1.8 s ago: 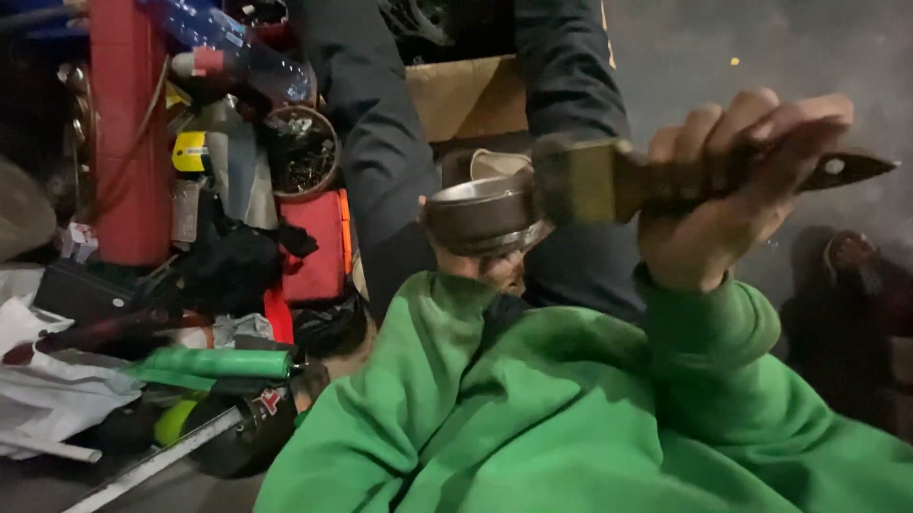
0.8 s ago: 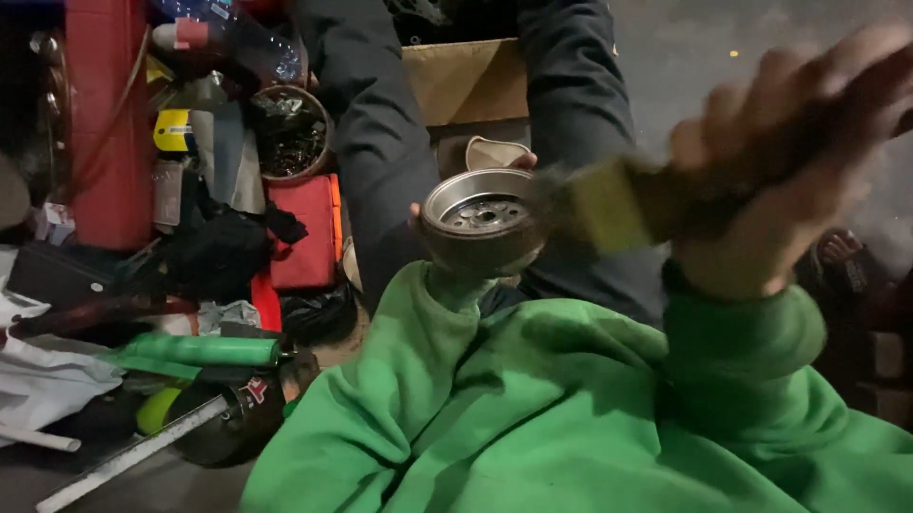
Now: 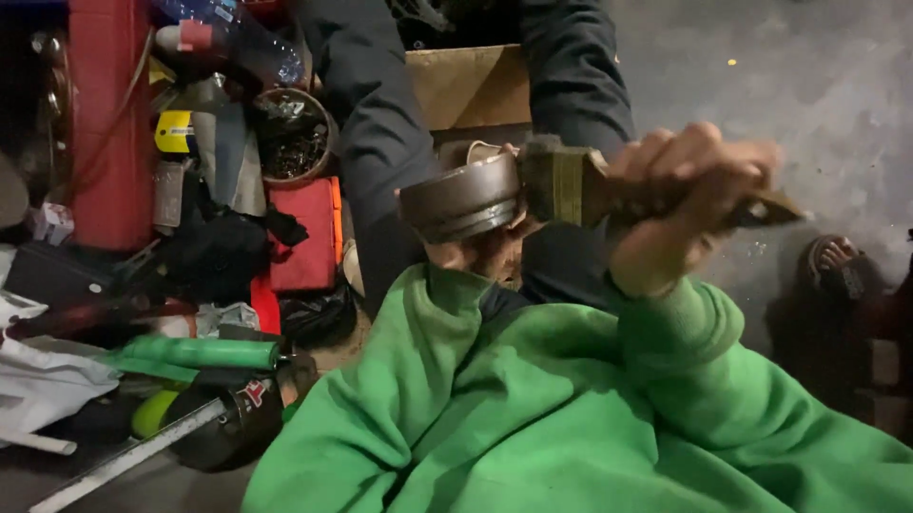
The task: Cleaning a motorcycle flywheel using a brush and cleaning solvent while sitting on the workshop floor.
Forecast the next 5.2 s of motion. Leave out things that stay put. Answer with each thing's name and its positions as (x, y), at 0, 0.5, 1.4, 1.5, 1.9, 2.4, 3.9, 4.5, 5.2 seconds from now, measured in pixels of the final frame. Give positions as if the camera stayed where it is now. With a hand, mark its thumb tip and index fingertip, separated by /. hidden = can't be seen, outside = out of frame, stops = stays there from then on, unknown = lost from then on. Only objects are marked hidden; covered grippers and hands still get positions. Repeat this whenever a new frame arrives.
round metal flywheel: (461, 201) (472, 201) (507, 195) (507, 201) (516, 213) (528, 223) (514, 202) (500, 212) (486, 184)
wooden-handled paintbrush: (642, 192) (670, 179) (631, 207) (628, 215) (700, 189) (635, 185) (541, 242) (614, 225) (691, 201)
left hand: (408, 180)/(507, 142) (412, 190)/(507, 145) (429, 207)/(501, 159) (435, 216)/(492, 180) (443, 178)/(521, 159) (468, 182)/(522, 159) (467, 179)/(498, 170) (446, 182)/(478, 166) (439, 189)/(479, 162)
right hand: (730, 182)/(697, 173) (768, 160)/(727, 155) (551, 244)/(529, 217) (551, 244)/(532, 214) (881, 212)/(789, 172) (704, 176)/(669, 180) (594, 309)/(565, 308) (610, 202)/(583, 218) (740, 214)/(708, 199)

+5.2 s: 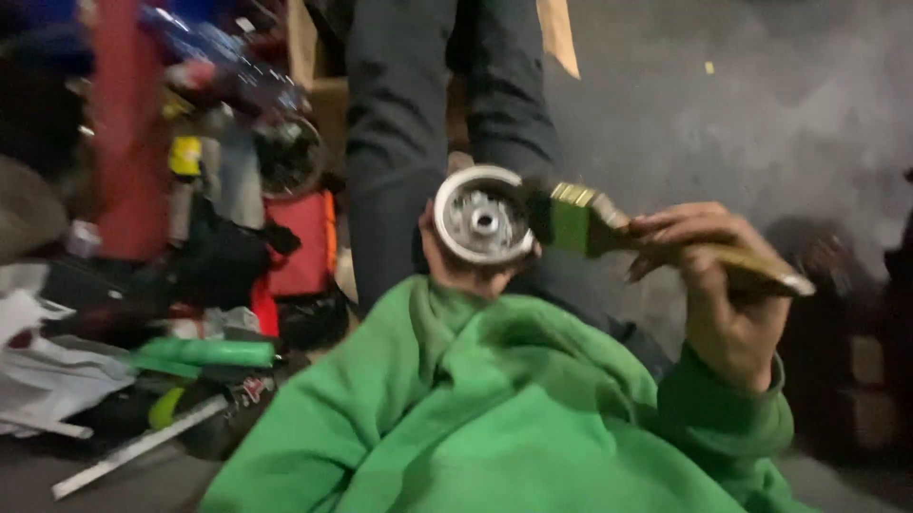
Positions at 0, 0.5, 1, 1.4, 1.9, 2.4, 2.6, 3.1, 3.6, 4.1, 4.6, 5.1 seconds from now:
round metal flywheel: (484, 217) (511, 227) (508, 221) (506, 225) (503, 227) (515, 235) (519, 232) (518, 231) (518, 229) (515, 220) (518, 229) (523, 234)
wooden-handled paintbrush: (649, 242) (675, 224) (650, 224) (644, 173) (636, 217) (599, 190) (616, 197) (625, 189) (625, 228) (518, 248) (597, 239) (582, 232)
left hand: (440, 218)/(478, 196) (447, 218)/(488, 202) (452, 217)/(497, 201) (457, 211)/(508, 199) (455, 203)/(511, 194) (540, 282)/(469, 204) (465, 205)/(511, 195) (465, 205)/(511, 194) (465, 207)/(509, 197) (468, 207)/(512, 198) (471, 205)/(514, 194) (466, 195)/(517, 198)
right hand: (689, 256)/(666, 242) (693, 205)/(691, 210) (699, 199)/(688, 203) (670, 131)/(657, 143) (629, 217)/(627, 215) (600, 182)/(597, 183) (635, 171)/(624, 185) (645, 159)/(638, 168) (617, 200)/(636, 217) (525, 261)/(541, 256) (624, 188)/(611, 217) (580, 211)/(582, 242)

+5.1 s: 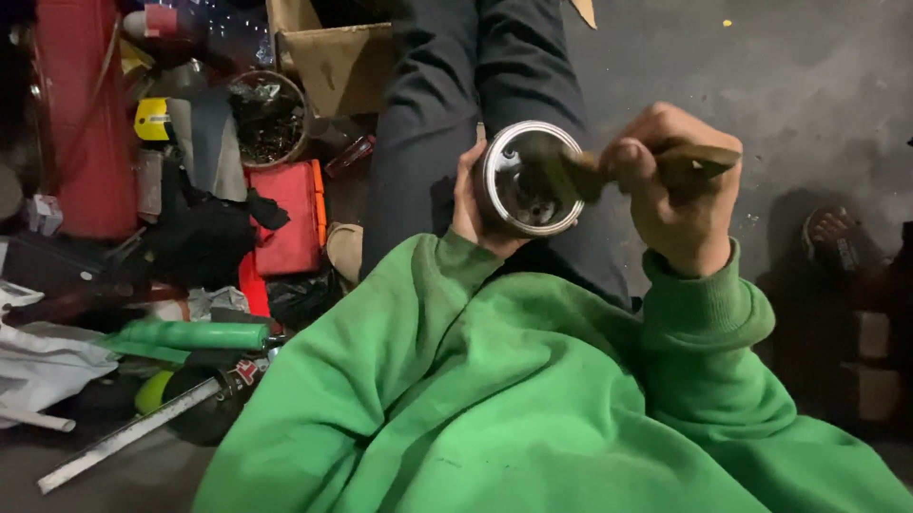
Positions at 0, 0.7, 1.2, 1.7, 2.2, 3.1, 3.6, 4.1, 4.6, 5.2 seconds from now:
wooden-handled paintbrush: (616, 168) (606, 175) (594, 179) (605, 156) (609, 180) (602, 165) (588, 181) (597, 189) (623, 174) (627, 183)
left hand: (469, 139)/(523, 140) (473, 147)/(527, 138) (478, 150)/(517, 141) (471, 141)/(520, 143) (480, 148)/(525, 147) (477, 152)/(518, 143) (484, 144)/(526, 144) (484, 149)/(534, 145) (473, 164)/(499, 144) (490, 154)/(541, 139)
right hand: (617, 143)/(613, 180) (597, 165)/(603, 177) (588, 161)/(591, 182) (615, 130)/(603, 166) (628, 142)/(617, 186) (639, 124)/(620, 151) (623, 142)/(596, 194) (610, 213)/(614, 189) (602, 169)/(622, 178) (604, 205)/(629, 165)

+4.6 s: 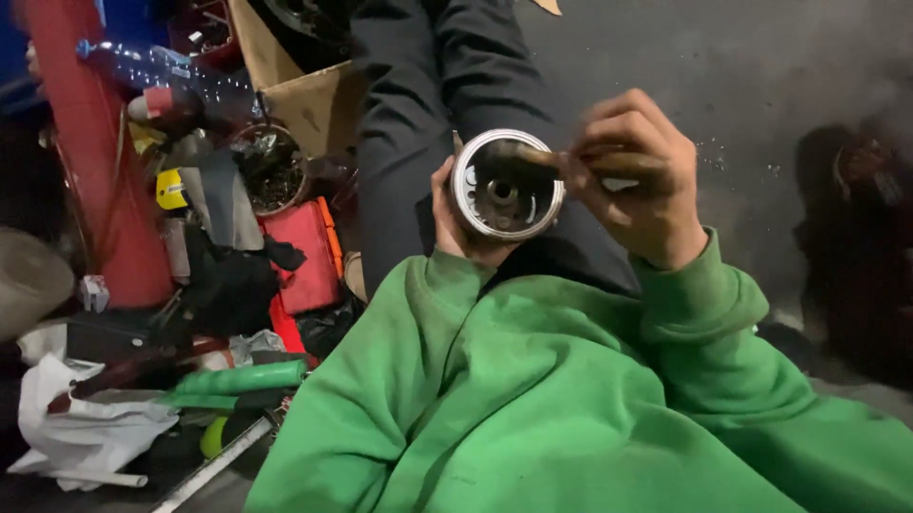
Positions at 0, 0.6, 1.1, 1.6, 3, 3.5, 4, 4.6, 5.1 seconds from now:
wooden-handled paintbrush: (578, 162) (580, 172) (591, 149) (577, 170) (578, 179) (578, 192) (579, 221) (570, 168) (561, 192)
left hand: (450, 170)/(475, 145) (459, 160)/(507, 135) (458, 168)/(485, 146) (455, 166)/(473, 144) (448, 160)/(488, 146) (452, 159)/(494, 145) (452, 161)/(489, 149) (455, 160)/(498, 143) (454, 158)/(498, 145)
right hand: (557, 161)/(577, 166) (564, 197)/(577, 154) (570, 153)/(604, 142) (576, 206)/(577, 177) (561, 188)/(559, 181) (565, 183)/(561, 176) (565, 213)/(585, 230) (555, 184)/(563, 186) (551, 217)/(564, 214)

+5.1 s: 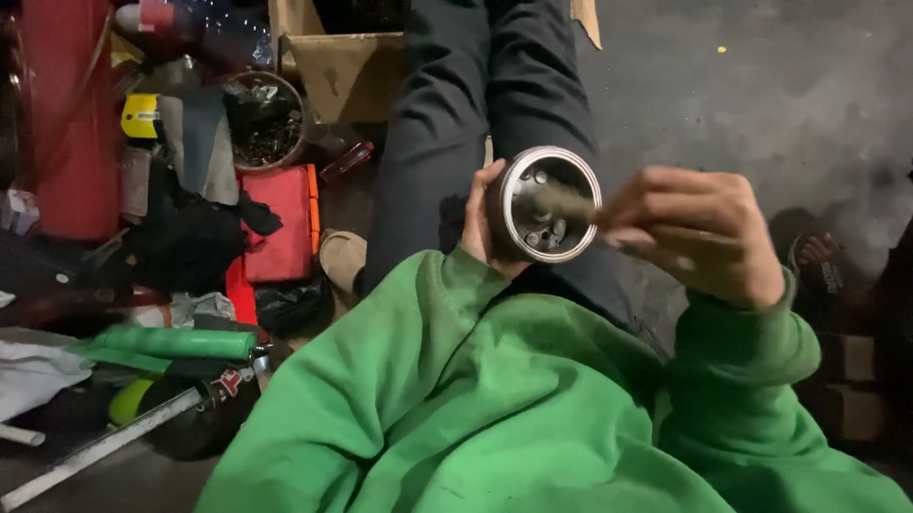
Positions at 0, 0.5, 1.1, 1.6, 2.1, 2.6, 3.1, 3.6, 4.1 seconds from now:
wooden-handled paintbrush: (621, 221) (640, 226) (620, 214) (634, 187) (618, 190) (625, 189) (627, 168) (624, 227) (621, 179)
left hand: (495, 165)/(541, 163) (502, 171)/(539, 170) (490, 166)/(537, 158) (491, 170)/(535, 162) (482, 167)/(520, 151) (553, 252)/(503, 157) (493, 168)/(525, 154) (498, 169)/(547, 166) (494, 170)/(547, 161)
right hand: (606, 243)/(616, 243) (619, 233)/(634, 244) (601, 210)/(609, 208) (617, 196)/(617, 202) (599, 190)/(612, 202) (628, 209)/(631, 212) (609, 189)/(618, 193) (615, 248)/(633, 247) (607, 190)/(618, 198)

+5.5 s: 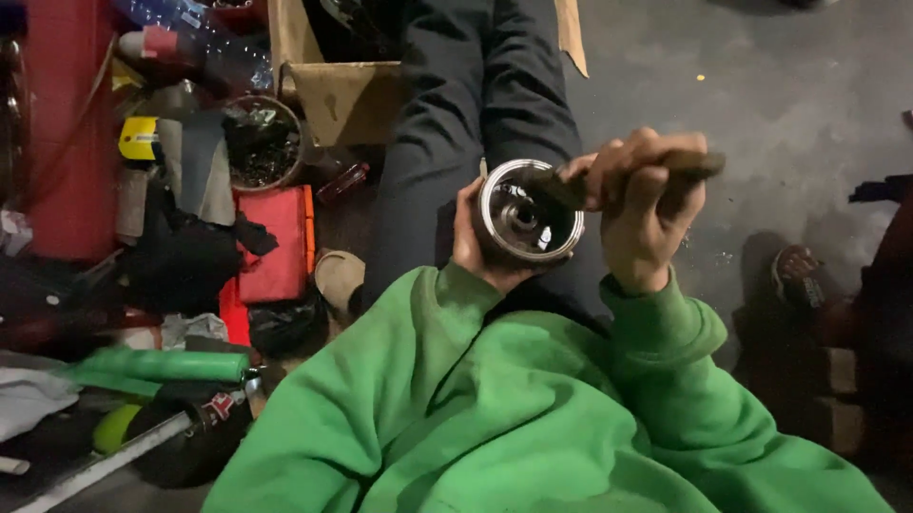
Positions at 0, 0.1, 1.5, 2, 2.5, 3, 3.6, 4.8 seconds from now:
round metal flywheel: (528, 212) (525, 216) (533, 221) (540, 222) (529, 225) (526, 227) (522, 236) (541, 232)
wooden-handled paintbrush: (606, 178) (598, 195) (587, 190) (593, 192) (586, 207) (588, 198) (580, 207) (640, 212)
left hand: (475, 166)/(533, 177) (478, 172)/(534, 179) (485, 182)/(534, 184) (488, 183)/(533, 184) (485, 187)/(526, 185) (481, 189)/(523, 185) (488, 197)/(523, 196) (499, 195)/(554, 182)
right hand: (660, 167)/(625, 165) (658, 158)/(616, 167) (621, 168)/(597, 167) (635, 162)/(596, 171) (620, 196)/(600, 197) (588, 191)/(583, 185) (571, 190)/(566, 182) (645, 207)/(646, 200)

